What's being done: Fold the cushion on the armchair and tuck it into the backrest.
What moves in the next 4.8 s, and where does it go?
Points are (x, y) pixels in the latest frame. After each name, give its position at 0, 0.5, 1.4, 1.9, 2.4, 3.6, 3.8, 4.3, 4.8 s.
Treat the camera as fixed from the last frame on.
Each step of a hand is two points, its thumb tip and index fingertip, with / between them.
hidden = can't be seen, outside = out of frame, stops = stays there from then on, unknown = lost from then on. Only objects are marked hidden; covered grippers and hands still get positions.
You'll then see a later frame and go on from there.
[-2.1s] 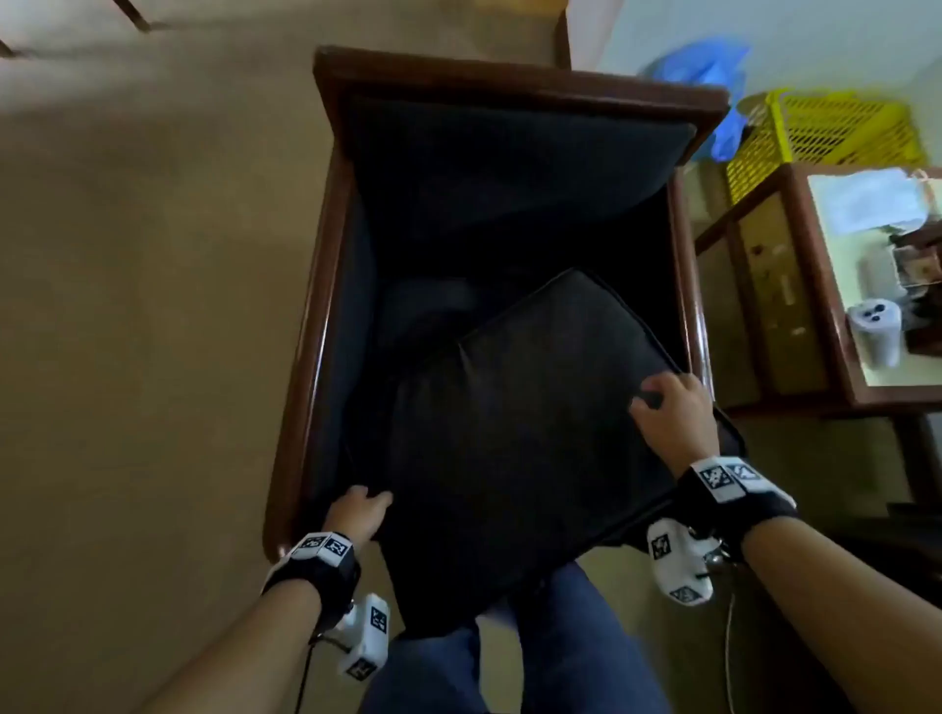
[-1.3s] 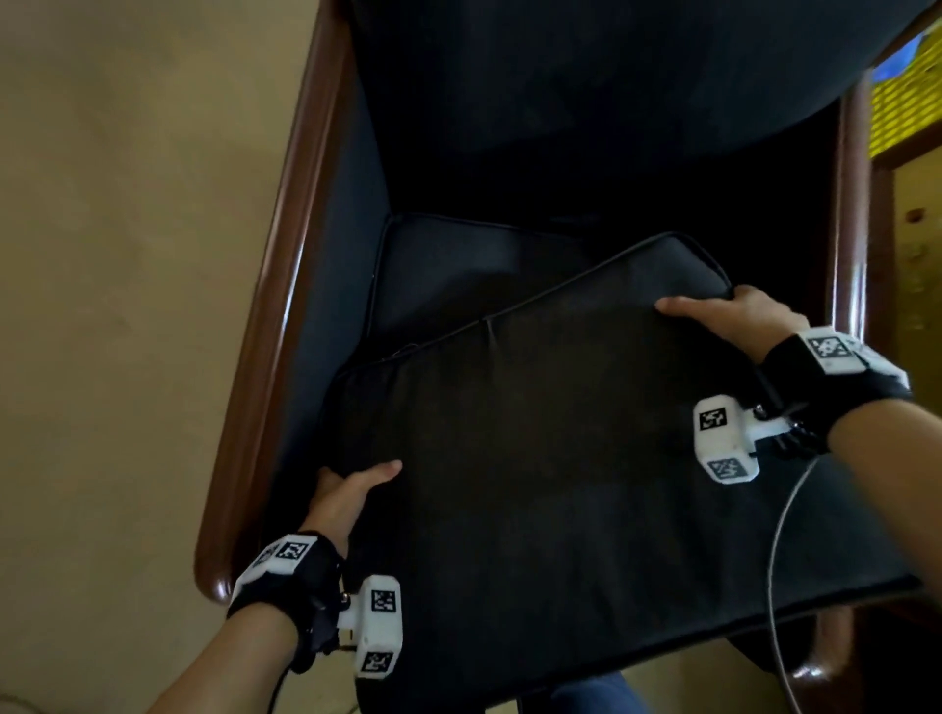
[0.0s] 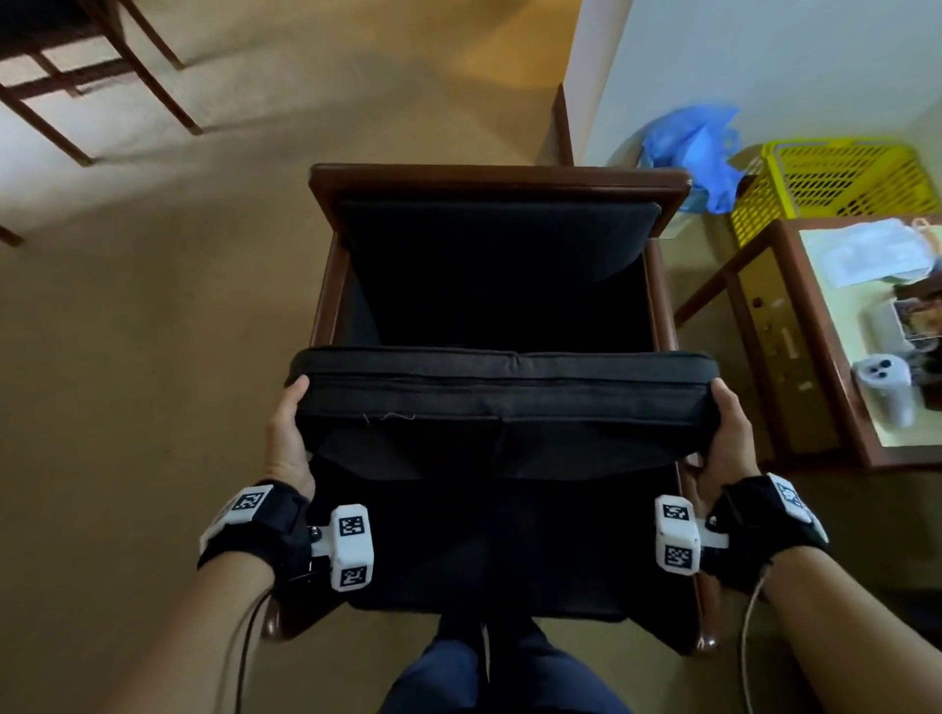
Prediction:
dark zippered cushion: (503, 412) (510, 385) (434, 289) (548, 361) (553, 326) (531, 358) (507, 379) (502, 338) (467, 423)
left hand: (314, 379)/(336, 381) (343, 349)/(344, 352) (313, 245)/(327, 226) (495, 330)/(500, 294) (516, 302)/(521, 269) (470, 306)/(482, 281) (378, 328)/(354, 271) (426, 391)/(402, 246) (609, 459)/(608, 371)
right hand: (703, 373)/(673, 394) (491, 396)/(534, 314) (484, 331)/(538, 228) (664, 457)/(713, 351) (620, 301)/(675, 302) (472, 329)/(496, 241) (462, 392)/(475, 273) (557, 382)/(564, 274) (669, 458)/(678, 386)

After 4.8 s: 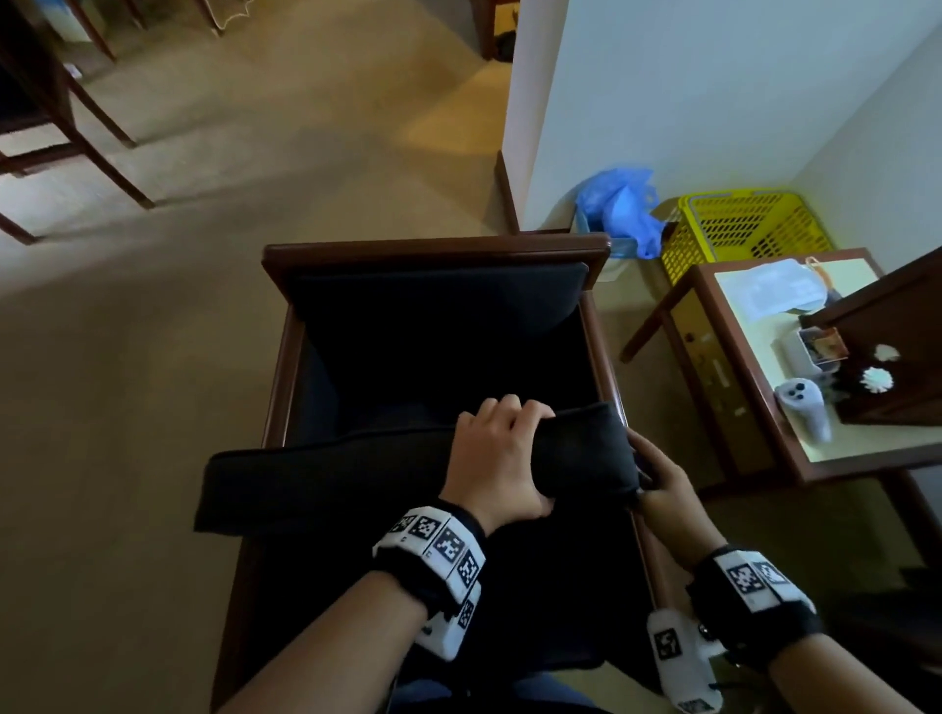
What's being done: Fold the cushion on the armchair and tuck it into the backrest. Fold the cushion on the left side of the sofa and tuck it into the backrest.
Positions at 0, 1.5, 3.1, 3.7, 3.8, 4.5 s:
dark zippered cushion: (419, 486) (451, 400) (416, 336) hidden hidden hidden
left hand: (553, 507)/(545, 424) (264, 356)/(243, 360) unknown
right hand: (609, 499)/(608, 431) (628, 345)/(629, 332) unknown

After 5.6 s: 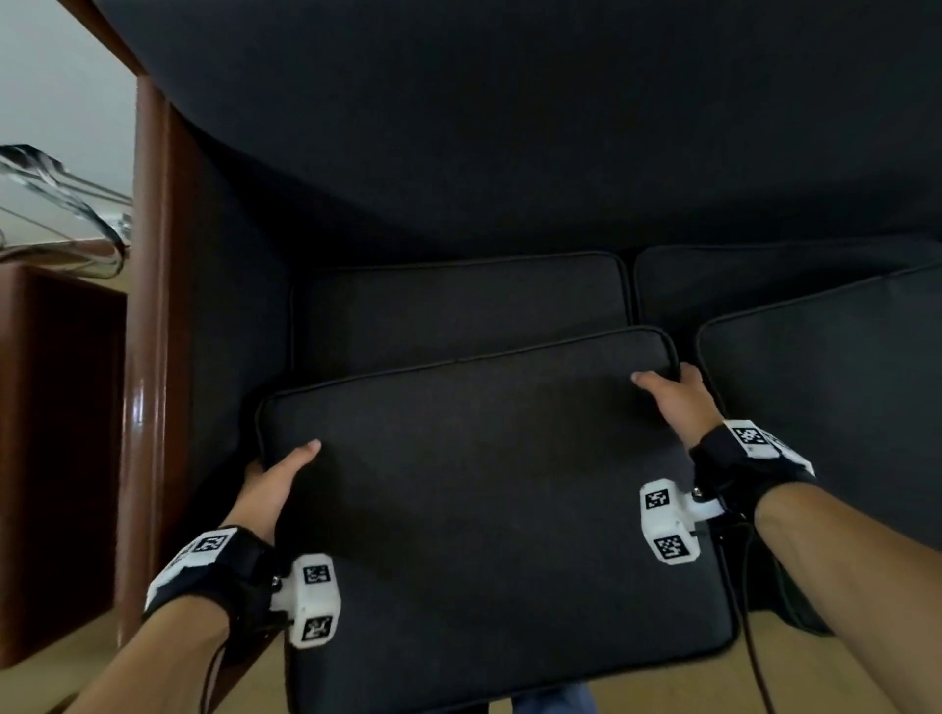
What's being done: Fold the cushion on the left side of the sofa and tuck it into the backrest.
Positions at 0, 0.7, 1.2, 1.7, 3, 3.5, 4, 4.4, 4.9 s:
dark zippered cushion: (493, 523) (508, 488) (463, 387) (655, 394) (424, 527) (545, 489) (517, 533) (728, 513) (404, 443)
left hand: (326, 437)/(281, 453) (117, 410)/(108, 421) (29, 366)/(35, 333) (88, 397)/(50, 243) unknown
right hand: (632, 368)/(667, 364) (872, 355)/(896, 363) (887, 334)/(912, 333) (483, 540)/(531, 103) unknown

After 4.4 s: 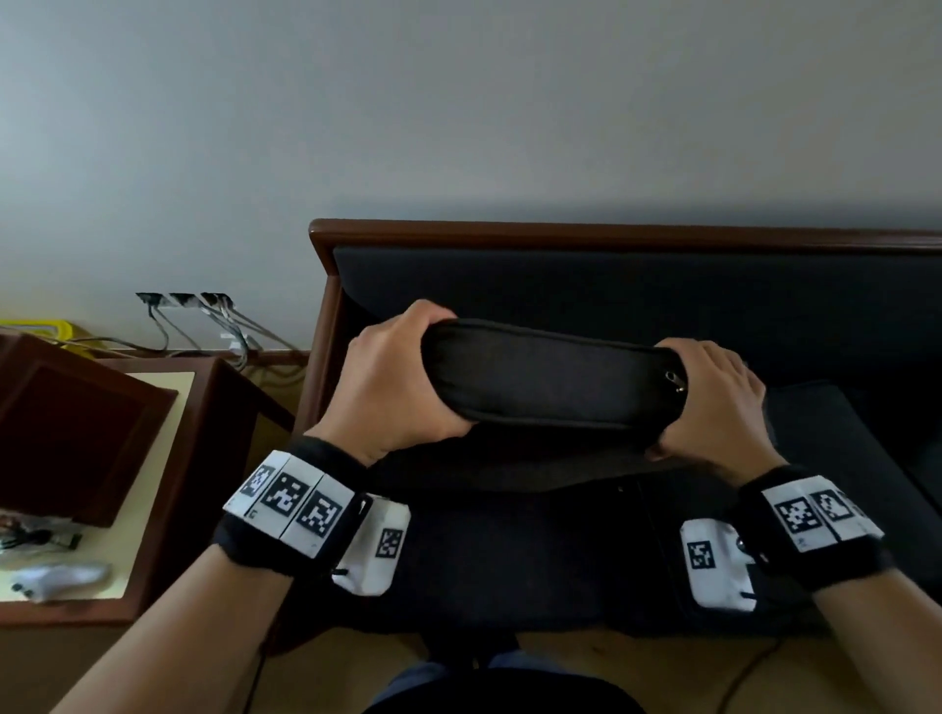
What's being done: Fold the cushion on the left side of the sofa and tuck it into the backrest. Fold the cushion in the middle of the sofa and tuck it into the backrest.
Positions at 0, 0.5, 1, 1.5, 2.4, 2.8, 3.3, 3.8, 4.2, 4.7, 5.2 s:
dark zippered cushion: (545, 405) (455, 427) (507, 419) (501, 433) (482, 391) (475, 379) (476, 320) stops
left hand: (478, 416)/(455, 329) (614, 439)/(615, 348) (534, 442)/(518, 375) (347, 359)/(339, 378) (318, 328)/(301, 330) (344, 304)/(325, 311) (378, 284)/(344, 264) unknown
right hand: (643, 448)/(654, 354) (621, 484)/(642, 406) (699, 458)/(685, 410) (682, 371)/(710, 413) (654, 337)/(652, 344) (610, 313)/(611, 320) (586, 299)/(613, 287) unknown

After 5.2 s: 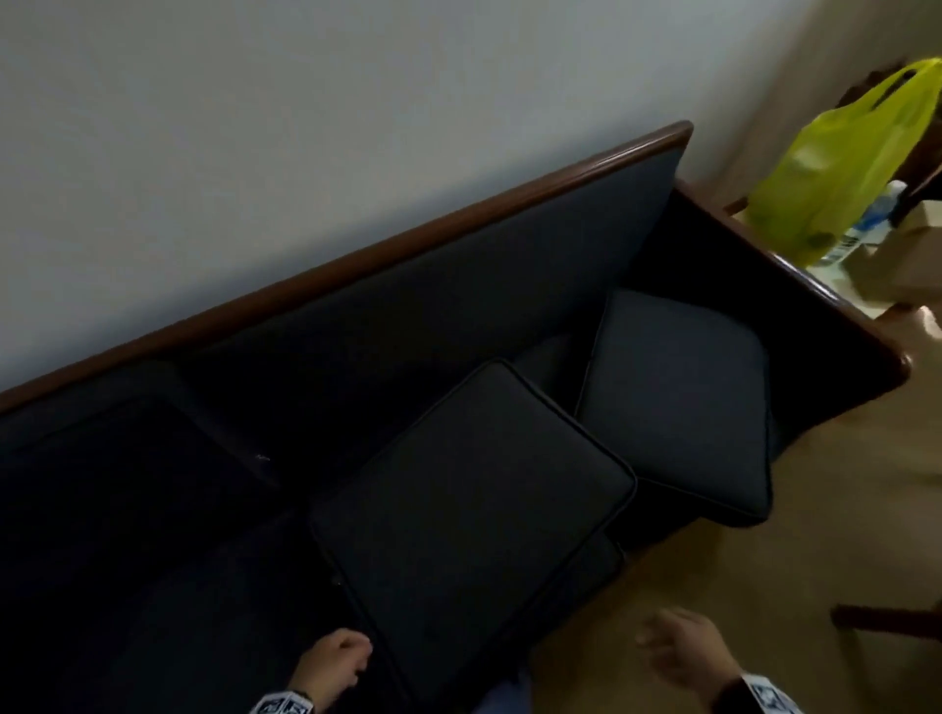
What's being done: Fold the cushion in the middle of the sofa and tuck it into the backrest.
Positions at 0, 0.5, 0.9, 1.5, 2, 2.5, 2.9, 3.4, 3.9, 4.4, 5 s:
dark zippered cushion: (471, 515) (471, 515) (479, 501) (472, 489) (428, 428) (400, 411) (418, 360) (462, 337) (494, 346) (435, 369) (432, 387)

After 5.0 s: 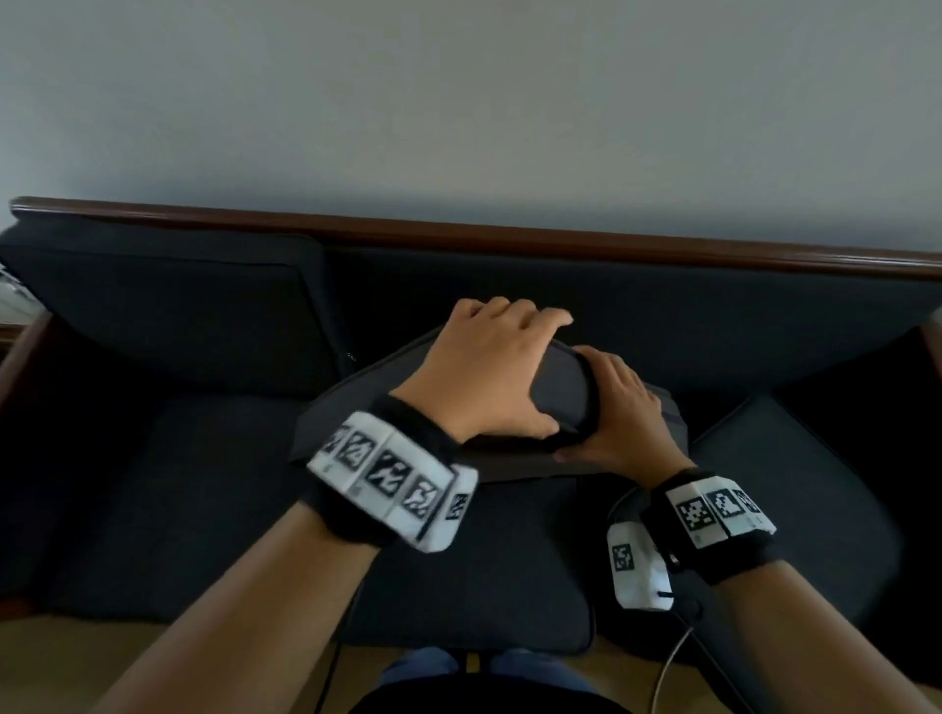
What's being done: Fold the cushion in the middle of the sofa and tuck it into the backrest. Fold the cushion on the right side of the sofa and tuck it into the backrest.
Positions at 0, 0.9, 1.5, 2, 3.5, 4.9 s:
dark zippered cushion: (500, 412) (561, 476) (554, 492) (509, 445) (454, 341) (454, 341)
left hand: (560, 424)/(568, 320) (560, 486)/(548, 423) (411, 425)/(393, 447) (355, 371)/(330, 386) unknown
right hand: (548, 455)/(573, 349) (724, 435)/(773, 439) (747, 453)/(755, 465) (702, 412)/(702, 412) unknown

